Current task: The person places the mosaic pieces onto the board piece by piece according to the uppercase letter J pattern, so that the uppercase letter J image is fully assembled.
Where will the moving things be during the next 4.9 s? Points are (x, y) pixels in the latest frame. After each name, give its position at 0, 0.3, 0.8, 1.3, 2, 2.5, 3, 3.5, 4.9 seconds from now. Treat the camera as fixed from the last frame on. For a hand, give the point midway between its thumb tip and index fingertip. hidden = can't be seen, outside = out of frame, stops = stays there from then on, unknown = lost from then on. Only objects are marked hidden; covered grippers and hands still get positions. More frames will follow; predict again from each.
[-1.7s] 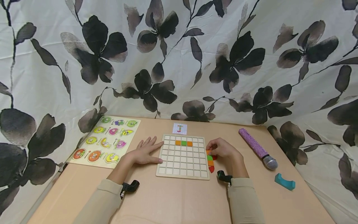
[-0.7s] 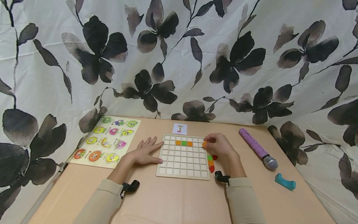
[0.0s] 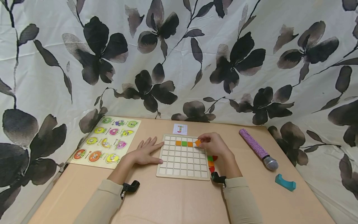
orange square tile: (198, 143) (196, 142) (191, 142) (188, 143) (185, 145) (184, 147) stops
right hand: (198, 143) (197, 142) (191, 142) (188, 143) (185, 146) (184, 149) (184, 150) (183, 150) (189, 143)

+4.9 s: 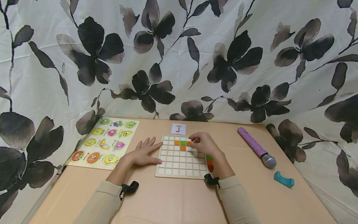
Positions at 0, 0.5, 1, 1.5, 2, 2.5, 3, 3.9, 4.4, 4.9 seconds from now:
right hand: (188, 142) (193, 141) (201, 143) (207, 145) (207, 151) (208, 156) stops

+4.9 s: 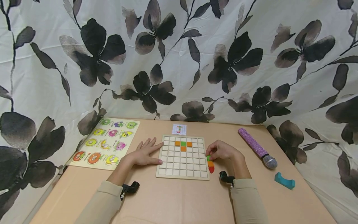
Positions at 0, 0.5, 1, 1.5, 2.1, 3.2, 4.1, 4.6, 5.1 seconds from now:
green square tile: (209, 158) (209, 159) (208, 159) (207, 153) (197, 148) (186, 148) (184, 152) stops
right hand: (207, 159) (207, 159) (206, 159) (206, 152) (196, 147) (186, 149) (183, 154) stops

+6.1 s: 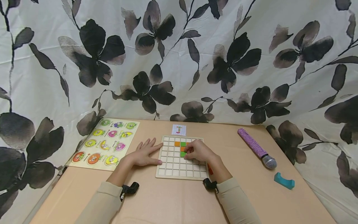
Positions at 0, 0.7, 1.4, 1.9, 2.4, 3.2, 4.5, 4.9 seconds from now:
right hand: (183, 157) (187, 151) (198, 148) (204, 154) (210, 162) (210, 167) (209, 163) (208, 162)

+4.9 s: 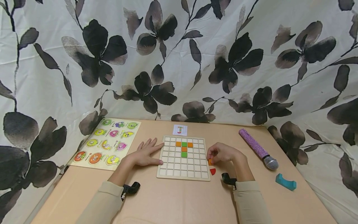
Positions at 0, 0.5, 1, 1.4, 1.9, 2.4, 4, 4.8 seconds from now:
orange square tile: (211, 162) (209, 158) (202, 151) (199, 150) (195, 149) (192, 150) (184, 159) (183, 160)
right hand: (209, 162) (207, 157) (202, 151) (199, 149) (194, 150) (191, 151) (183, 162) (183, 162)

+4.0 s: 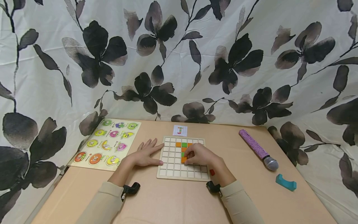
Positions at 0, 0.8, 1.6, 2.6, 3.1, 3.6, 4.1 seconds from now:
right hand: (183, 162) (183, 163) (182, 160) (182, 163) (191, 151) (198, 148) (205, 148)

